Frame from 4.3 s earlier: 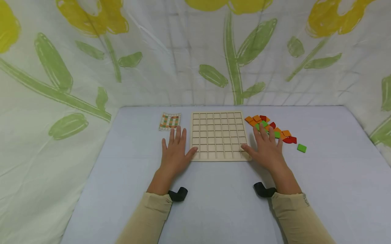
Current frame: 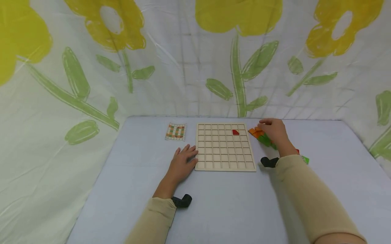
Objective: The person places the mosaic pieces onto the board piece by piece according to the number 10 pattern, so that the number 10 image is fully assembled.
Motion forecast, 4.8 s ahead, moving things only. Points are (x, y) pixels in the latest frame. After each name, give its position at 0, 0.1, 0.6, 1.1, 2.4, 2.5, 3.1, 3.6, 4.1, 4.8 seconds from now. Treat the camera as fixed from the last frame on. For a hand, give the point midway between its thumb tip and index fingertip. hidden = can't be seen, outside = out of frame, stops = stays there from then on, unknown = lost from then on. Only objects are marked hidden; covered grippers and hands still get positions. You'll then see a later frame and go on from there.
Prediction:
orange square tile: hidden hidden hidden (263, 128) (229, 132) stops
right hand: (256, 124) (257, 125) (257, 128) (256, 129) (226, 132) (226, 132) (227, 132) (229, 129) (254, 126) (259, 138)

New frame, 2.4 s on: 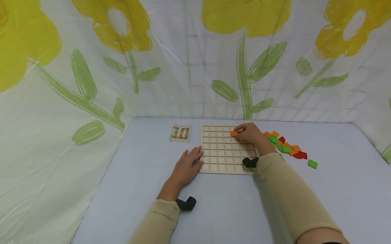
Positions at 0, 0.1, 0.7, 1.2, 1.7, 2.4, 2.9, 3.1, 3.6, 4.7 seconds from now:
green square tile: hidden hidden hidden hidden hidden (267, 140) (266, 141) (265, 142) (265, 142) (242, 140)
right hand: (231, 134) (231, 134) (232, 134) (234, 131) (260, 128) (265, 140) (264, 142) (263, 143) (262, 142) (240, 140)

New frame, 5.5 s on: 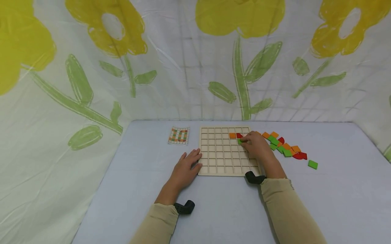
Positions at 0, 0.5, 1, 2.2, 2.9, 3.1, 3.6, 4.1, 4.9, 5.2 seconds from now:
orange square tile: (261, 138) (261, 138) (261, 138) (265, 143) (250, 141) (245, 145) (243, 147) stops
right hand: (238, 143) (239, 141) (262, 136) (262, 144) (247, 141) (241, 146) (240, 147) (239, 147) (240, 146) (256, 141)

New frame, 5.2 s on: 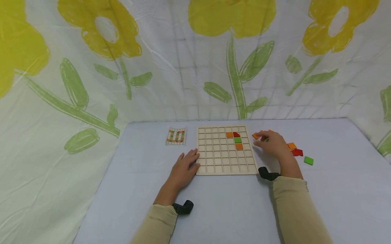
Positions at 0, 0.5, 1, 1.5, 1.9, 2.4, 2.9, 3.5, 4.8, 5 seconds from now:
green square tile: (270, 142) (270, 142) (270, 142) (260, 144) (243, 151) stops
right hand: (253, 139) (269, 143) (268, 143) (257, 145) (240, 153) (239, 154) (239, 153) (262, 138) (270, 140) (270, 140)

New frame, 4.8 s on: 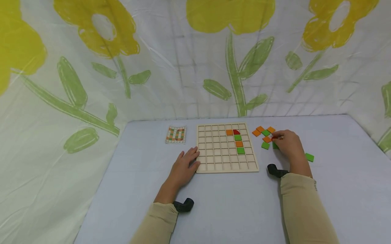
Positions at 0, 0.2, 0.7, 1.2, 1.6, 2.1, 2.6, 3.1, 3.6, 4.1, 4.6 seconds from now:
red quarter-circle tile: (275, 138) (274, 138) (265, 139) (244, 156) stops
right hand: (270, 138) (270, 138) (263, 139) (243, 156) (242, 157) (240, 158) (240, 157) (255, 139) (263, 140) stops

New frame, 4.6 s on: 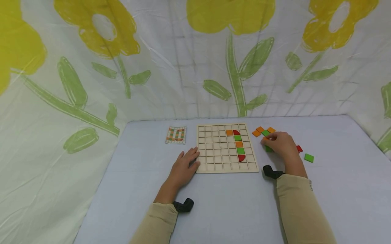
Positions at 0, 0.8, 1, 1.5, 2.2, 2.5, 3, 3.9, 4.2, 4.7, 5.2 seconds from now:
orange square tile: (265, 141) (234, 156) stops
red quarter-circle tile: (299, 148) (299, 148) (299, 148) (299, 148) (299, 148) (299, 148) (296, 147) (291, 145) (285, 141) (244, 145) (225, 154)
right hand: (261, 141) (231, 158) (231, 159) (231, 159) (235, 152) (257, 142) (291, 146) (287, 147) (278, 142) (240, 145) (224, 154)

